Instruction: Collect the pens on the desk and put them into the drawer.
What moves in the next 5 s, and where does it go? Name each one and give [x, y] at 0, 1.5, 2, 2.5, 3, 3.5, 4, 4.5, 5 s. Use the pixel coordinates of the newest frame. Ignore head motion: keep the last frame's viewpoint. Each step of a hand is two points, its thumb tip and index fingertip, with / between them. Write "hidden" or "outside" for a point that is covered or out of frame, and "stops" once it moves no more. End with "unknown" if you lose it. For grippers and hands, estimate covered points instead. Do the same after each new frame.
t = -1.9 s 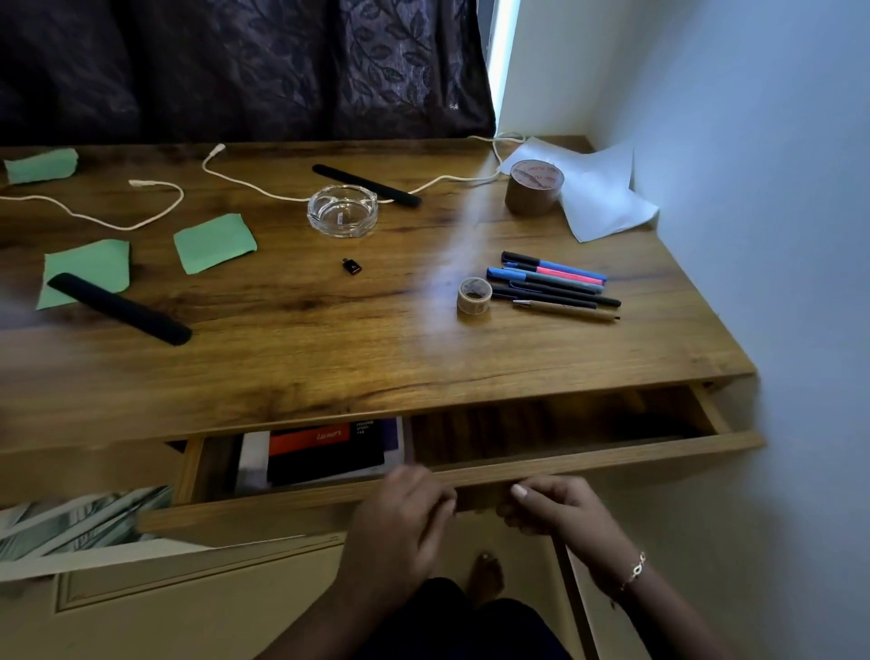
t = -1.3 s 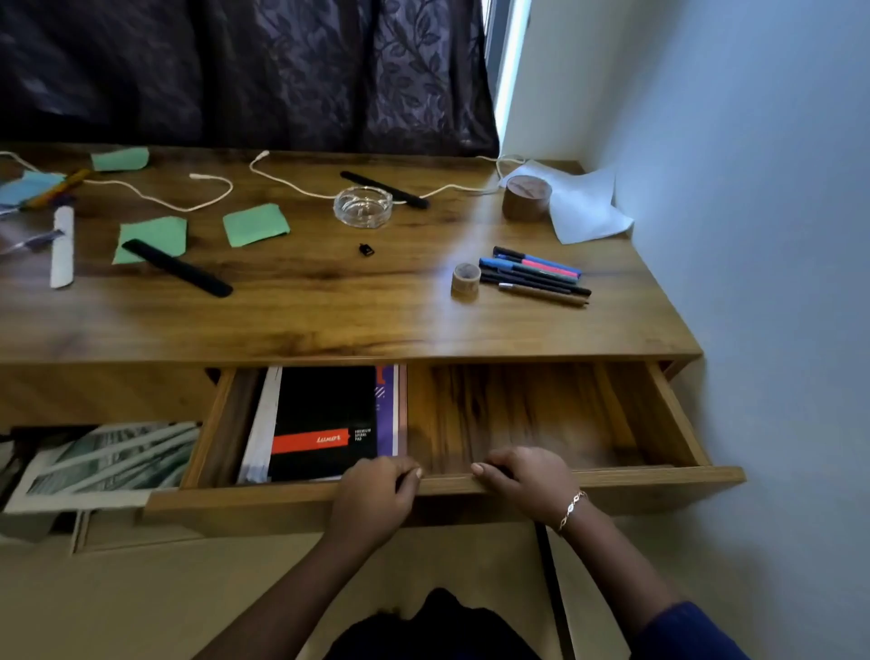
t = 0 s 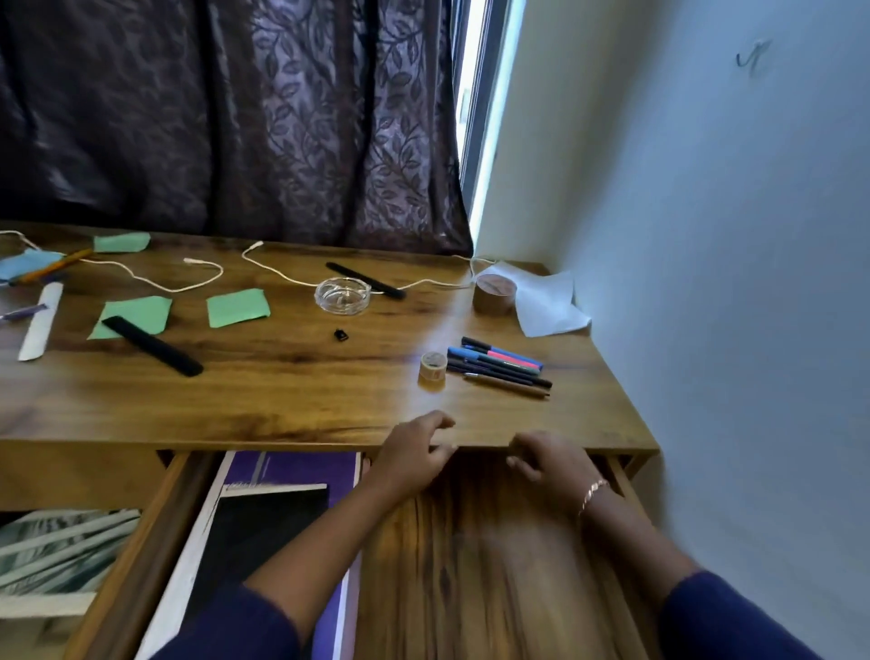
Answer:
bunch of black, blue and pink pens: [499, 367] [517, 339] [497, 361] [468, 412] [392, 597] [397, 623] [400, 627] [400, 633] [402, 638]
left hand: [456, 435]/[456, 412] [465, 376]/[464, 359] [493, 367]/[476, 326] [485, 395]/[487, 384] [411, 562]/[401, 538] [387, 606]/[401, 507] [401, 633]/[417, 532] [406, 607]/[420, 525] [405, 639]/[418, 531]
right hand: [505, 454]/[505, 445] [496, 351]/[494, 343] [475, 375]/[468, 364] [448, 436]/[441, 423] [390, 615]/[386, 607] [401, 611]/[422, 604] [419, 603]/[433, 575] [440, 565]/[424, 541] [432, 614]/[434, 545]

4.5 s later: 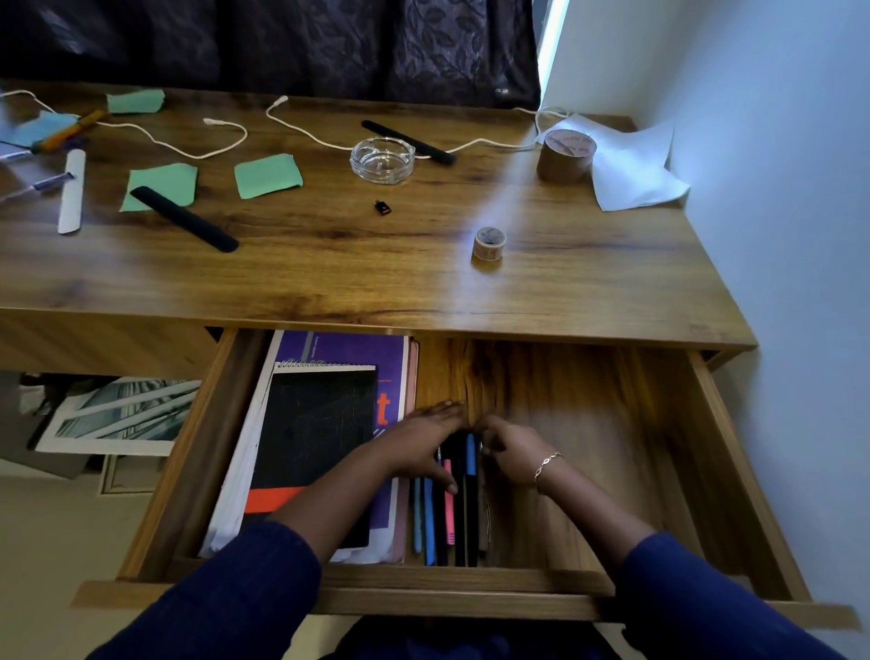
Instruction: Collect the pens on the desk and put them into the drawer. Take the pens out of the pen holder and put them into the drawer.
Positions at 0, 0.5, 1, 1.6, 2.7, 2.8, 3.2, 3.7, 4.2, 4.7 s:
wooden desk drawer: [455, 483] [455, 483] [455, 483] [469, 527] [465, 392] [465, 385] [474, 359] [427, 356] [427, 356] hidden
bunch of black, blue and pink pens: [450, 501] [452, 506] [453, 511] [456, 542] [456, 542] hidden hidden hidden hidden hidden
left hand: [456, 480]/[471, 410] [456, 507]/[469, 415] [451, 523]/[458, 415] [426, 558]/[391, 478] [429, 393]/[411, 333] [431, 366]/[420, 310] [413, 365]/[427, 324] [392, 267]/[397, 259] [118, 264]/[132, 257] outside
right hand: [491, 447]/[474, 424] [481, 488]/[484, 428] [495, 513]/[494, 463] [512, 538]/[512, 534] [453, 424]/[461, 333] [463, 398]/[462, 323] [460, 355]/[463, 317] [401, 289]/[399, 287] [230, 294]/[222, 283] [8, 242]/outside

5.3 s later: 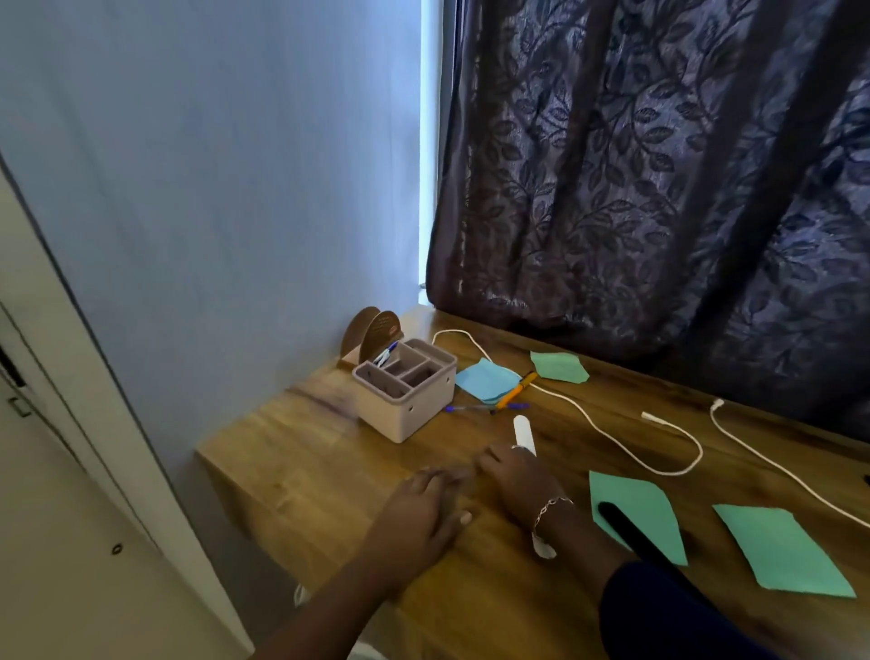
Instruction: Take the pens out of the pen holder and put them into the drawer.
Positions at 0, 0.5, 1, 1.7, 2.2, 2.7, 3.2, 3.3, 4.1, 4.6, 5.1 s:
clear pen with purple cap: [469, 467] [470, 428] [450, 408] [466, 388] [472, 334] [357, 319] [377, 355] [373, 348] [434, 318] [566, 417] [553, 421]
orange pen: [515, 392] [515, 392] [527, 382] [472, 401] [468, 346] [352, 323] [381, 359] [376, 353] [434, 327] [556, 418] [541, 421]
clear pen with blue cap: [485, 407] [485, 407] [485, 407] [488, 406] [485, 337] [367, 323] [391, 325] [396, 325] [450, 330] [577, 427] [561, 435]
blue and white pen: [385, 355] [385, 355] [385, 355] [385, 355] [385, 355] [385, 355] [385, 355] [385, 355] [466, 359] [585, 449] [562, 458]
left hand: [475, 506]/[461, 464] [475, 444]/[468, 397] [460, 412]/[472, 420] [477, 404]/[466, 390] [466, 347]/[473, 347] [360, 331]/[356, 328] [369, 359]/[368, 362] [367, 355]/[365, 361] [454, 351]/[456, 352] [529, 436]/[523, 413] [531, 418]/[534, 410]
right hand: [488, 471]/[478, 458] [476, 445]/[472, 418] [495, 404]/[489, 397] [500, 420]/[486, 398] [491, 360]/[483, 349] [395, 333]/[385, 319] [402, 337]/[393, 337] [404, 336]/[394, 335] [436, 320]/[418, 316] [554, 415]/[554, 409] [539, 432]/[527, 418]

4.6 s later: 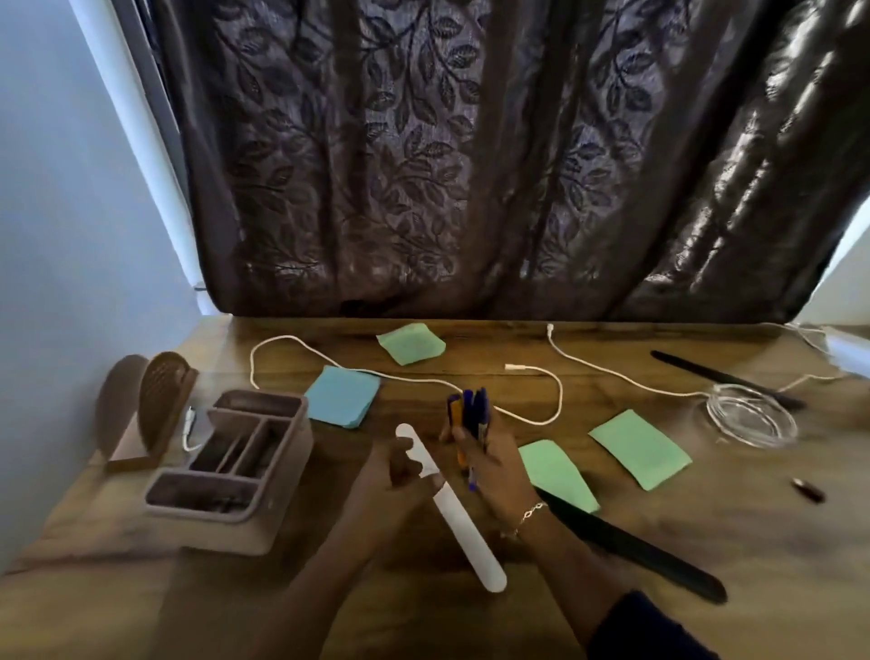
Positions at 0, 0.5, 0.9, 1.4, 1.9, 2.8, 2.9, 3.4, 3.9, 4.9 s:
clear pen with purple cap: [472, 429] [485, 461] [579, 630] outside outside outside outside outside outside outside
orange pen: [457, 429] [461, 459] [533, 594] outside outside outside outside outside outside outside
clear pen with blue cap: [480, 429] [481, 457] [555, 590] outside outside outside outside outside hidden hidden
blue and white pen: [484, 438] [477, 467] [548, 577] outside outside outside outside outside hidden hidden
clear glass ashtray: [750, 416] [750, 416] [750, 416] [750, 416] [750, 416] [750, 416] [750, 416] [750, 416] [757, 417] [838, 428]
left hand: [439, 469]/[416, 436] [443, 458]/[437, 438] [525, 554]/[538, 537] outside outside outside outside outside [867, 448]/[800, 436] outside
right hand: [453, 425]/[446, 415] [451, 461]/[431, 449] [517, 583]/[482, 564] outside outside outside outside outside outside outside

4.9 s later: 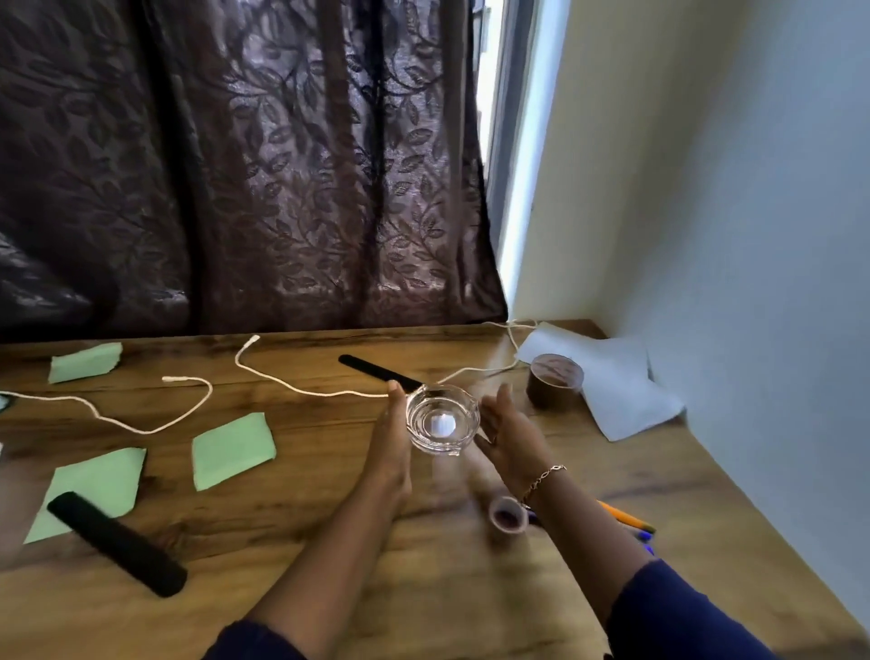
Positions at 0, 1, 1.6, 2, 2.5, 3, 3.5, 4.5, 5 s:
clear pen with purple cap: [632, 533] [632, 533] [632, 533] [632, 533] [632, 533] [632, 533] [632, 533] [632, 533] [601, 542]
orange pen: [618, 514] [618, 514] [618, 514] [618, 514] [618, 514] [618, 514] [618, 514] [618, 514] [587, 511]
clear glass ashtray: [442, 418] [709, 519] stops
left hand: [399, 381]/[434, 400] [694, 462]/[699, 483] outside outside outside outside outside outside outside/[580, 600]
right hand: [493, 387]/[466, 399] [829, 505]/[765, 507] [705, 650]/outside outside outside outside outside outside [603, 561]/[592, 516]

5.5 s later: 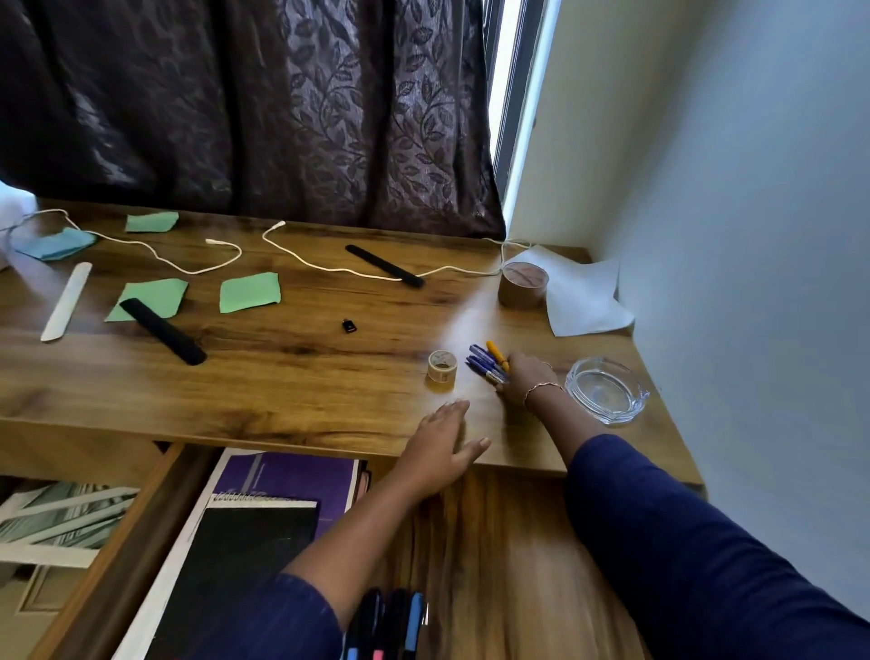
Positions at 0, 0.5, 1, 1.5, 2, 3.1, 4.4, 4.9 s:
clear pen with purple cap: [495, 367] [522, 362] [496, 558] outside outside outside outside outside
orange pen: [503, 361] [532, 362] [509, 555] outside outside outside outside outside
clear pen with blue cap: [489, 374] [511, 365] [487, 564] outside outside outside outside outside
blue and white pen: [487, 377] [505, 369] [481, 564] outside outside outside outside outside
clear glass ashtray: [606, 389] [606, 389] [606, 389] [606, 389] [606, 389] [606, 389] [604, 389] [606, 418]
left hand: [489, 434]/[469, 391] [486, 377]/[473, 353] [484, 493]/[481, 469] [475, 620]/[486, 588] [457, 618]/[468, 568] outside/[441, 587] [585, 337]/[575, 359] [567, 366]/[577, 384]
right hand: [502, 383]/[510, 365] [502, 375]/[496, 364] [480, 574]/[463, 563] outside outside outside [665, 355]/[629, 376] [690, 389]/[654, 407]

